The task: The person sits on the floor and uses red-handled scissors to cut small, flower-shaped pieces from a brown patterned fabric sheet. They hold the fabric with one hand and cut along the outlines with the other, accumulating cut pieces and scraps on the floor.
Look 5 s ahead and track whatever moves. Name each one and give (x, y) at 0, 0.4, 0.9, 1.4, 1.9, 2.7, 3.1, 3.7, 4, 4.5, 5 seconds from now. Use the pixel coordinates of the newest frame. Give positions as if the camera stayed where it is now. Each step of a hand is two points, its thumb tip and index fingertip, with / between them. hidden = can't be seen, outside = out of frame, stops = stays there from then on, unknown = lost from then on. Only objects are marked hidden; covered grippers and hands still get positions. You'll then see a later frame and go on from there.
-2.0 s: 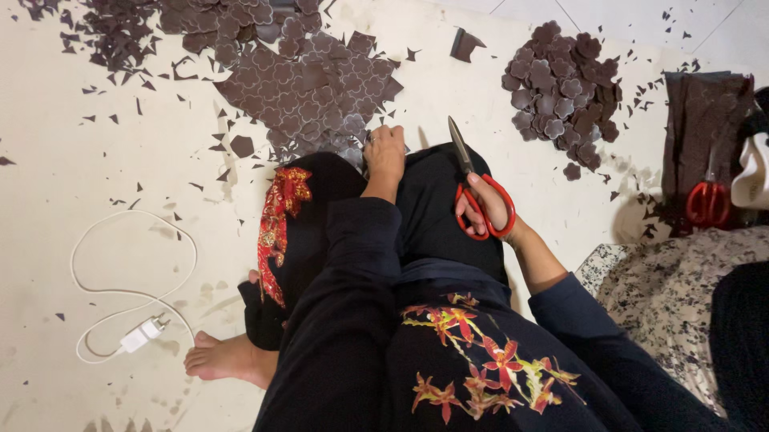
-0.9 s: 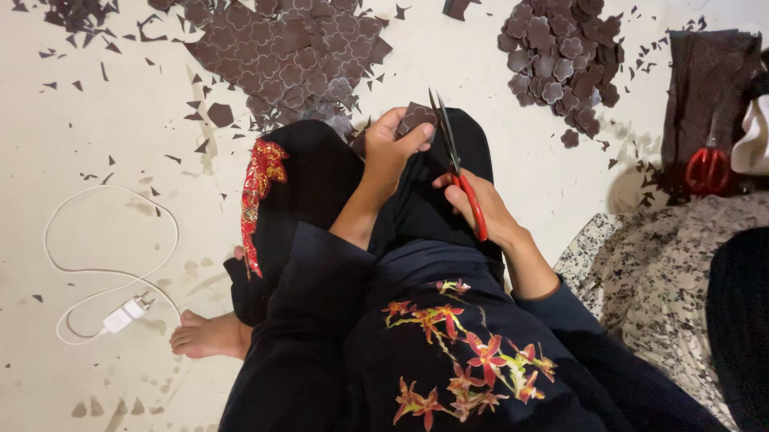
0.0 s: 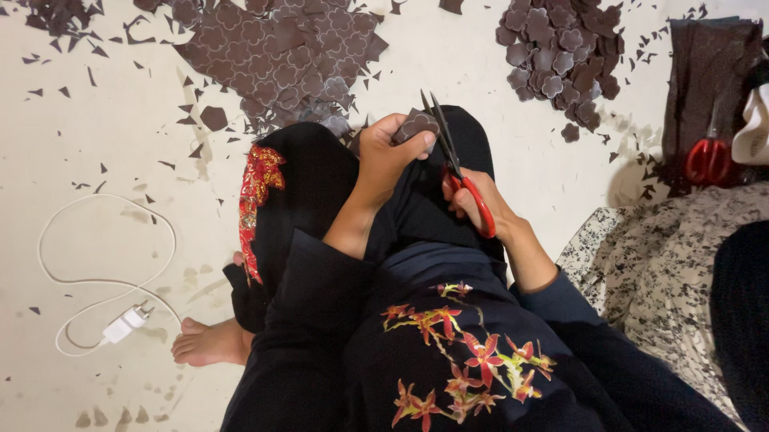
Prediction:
right hand: (464, 194)/(451, 196) (470, 197)/(460, 203) (467, 198)/(449, 201) (464, 190)/(447, 201) (468, 191)/(455, 202) (473, 195)/(459, 198) (475, 198)/(472, 202) (473, 198)/(463, 201) (477, 195)/(470, 204) (480, 192)/(449, 196) (470, 191)/(455, 204)

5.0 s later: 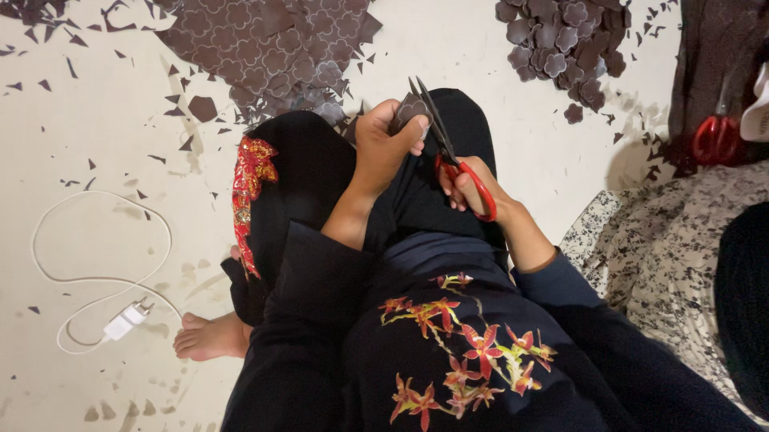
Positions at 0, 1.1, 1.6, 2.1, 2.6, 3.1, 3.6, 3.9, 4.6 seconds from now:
red-handled scissors: (453, 158) (464, 152) (459, 154) (460, 157) (456, 155) (462, 153) (477, 123) (474, 122) (457, 146)
small brown fabric flower piece: (411, 112) (413, 114) (414, 119) (413, 120) (411, 121) (407, 117) (427, 126) (425, 133) (416, 105)
left hand: (423, 119)/(419, 125) (420, 117)/(421, 120) (424, 121)/(425, 121) (424, 124)/(420, 129) (423, 124)/(419, 129) (419, 120)/(415, 119) (434, 138)/(428, 137) (433, 143)/(430, 138) (420, 113)/(418, 114)
right hand: (470, 178)/(455, 190) (466, 183)/(444, 167) (464, 187)/(445, 173) (469, 181)/(448, 183) (474, 180)/(457, 188) (471, 176)/(459, 187) (443, 145)/(450, 146) (441, 145)/(447, 141) (455, 168)/(434, 162)

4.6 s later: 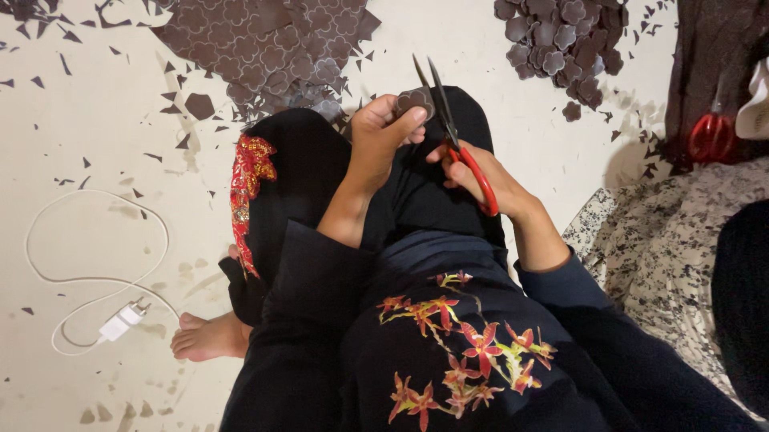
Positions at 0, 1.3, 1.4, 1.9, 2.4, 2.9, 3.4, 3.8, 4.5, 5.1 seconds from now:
right hand: (455, 166)/(433, 160) (477, 174)/(439, 170) (473, 172)/(439, 180) (475, 174)/(447, 186) (471, 172)/(438, 177) (469, 181)/(454, 187) (470, 177)/(464, 188) (462, 179)/(443, 174) (468, 179)/(456, 188) (464, 170)/(452, 185)

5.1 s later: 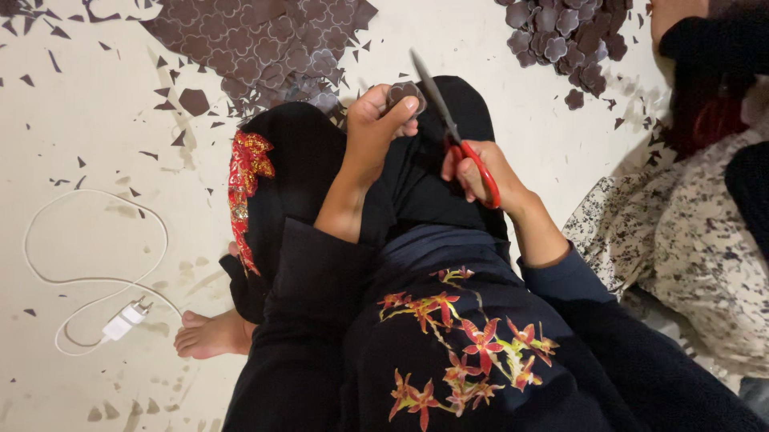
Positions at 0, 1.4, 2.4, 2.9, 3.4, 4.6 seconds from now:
red-handled scissors: (460, 142) (479, 106) (465, 117) (480, 101) hidden (462, 106)
small brown fabric flower piece: (405, 98) (430, 118) (405, 101) (352, 76) hidden hidden
left hand: (411, 101)/(411, 104) (425, 123)/(426, 108) (404, 109)/(398, 86) (352, 71)/(336, 58) (468, 113)/(520, 77) (391, 24)/outside
right hand: (465, 162)/(452, 177) (450, 127)/(453, 124) (446, 132)/(437, 137) (466, 108)/(451, 125) (460, 114)/(448, 129) (444, 117)/(433, 132)

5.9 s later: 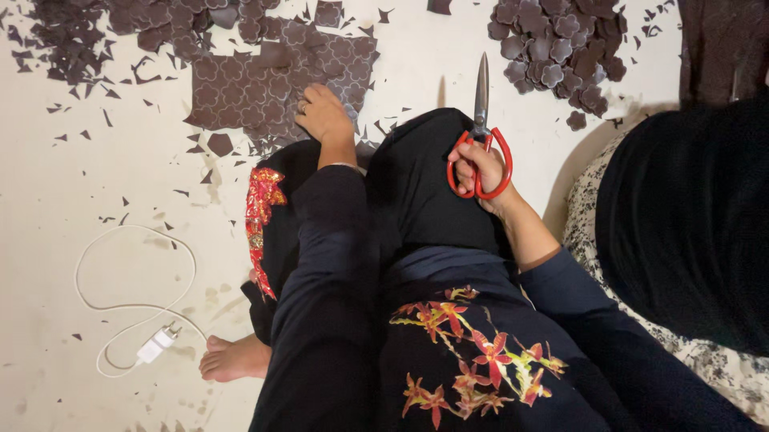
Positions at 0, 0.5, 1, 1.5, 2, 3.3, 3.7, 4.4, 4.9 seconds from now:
red-handled scissors: (481, 132) (484, 132) (481, 130) (477, 107) (515, 103) (467, 215) (471, 219) (481, 220) (485, 217)
brown fabric sheet with flower outlines: (246, 94) (254, 103) (278, 105) (433, 113) (453, 107) (352, 95) (353, 107) stops
left hand: (329, 99)/(311, 80) (308, 101)/(283, 80) (316, 72)/(316, 72) (438, 153)/(447, 127) (439, 169)/(453, 165) (420, 156)/(400, 136) (431, 165)/(418, 146) stops
right hand: (465, 144)/(456, 159) (468, 144)/(459, 159) (468, 138)/(455, 156) (451, 121)/(445, 134) (473, 130)/(469, 134) (470, 256)/(446, 222) (489, 264)/(461, 236) (505, 261)/(485, 238) (504, 256)/(492, 240)

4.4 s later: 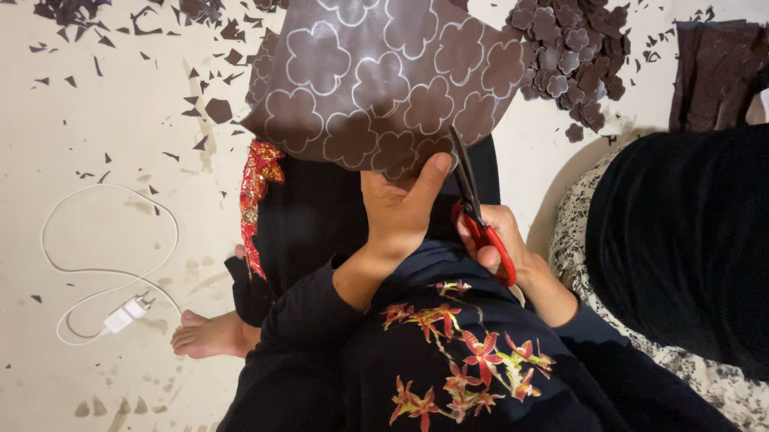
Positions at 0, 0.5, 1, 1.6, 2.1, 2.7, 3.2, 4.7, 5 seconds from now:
red-handled scissors: (476, 218) (479, 216) (479, 212) (544, 150) (569, 128) (501, 178) (493, 202) (500, 201) (500, 204)
brown fabric sheet with flower outlines: (381, 82) (381, 81) (380, 80) (418, 96) (481, 82) (401, 70) (441, 90) (434, 91) (454, 100)
left hand: (442, 160)/(426, 133) (440, 160)/(424, 131) (437, 160)/(421, 130) (398, 160)/(407, 120) (420, 143)/(449, 122) (412, 134)/(406, 104) (438, 166)/(436, 149) (439, 153)/(443, 151) (448, 166)/(448, 163)
right hand: (497, 259)/(476, 238) (497, 255)/(482, 240) (482, 234)/(486, 245) (532, 181)/(508, 172) (499, 129)/(525, 132) (484, 200)/(483, 185) (488, 238)/(477, 207) (500, 231)/(511, 225) (507, 233)/(508, 227)

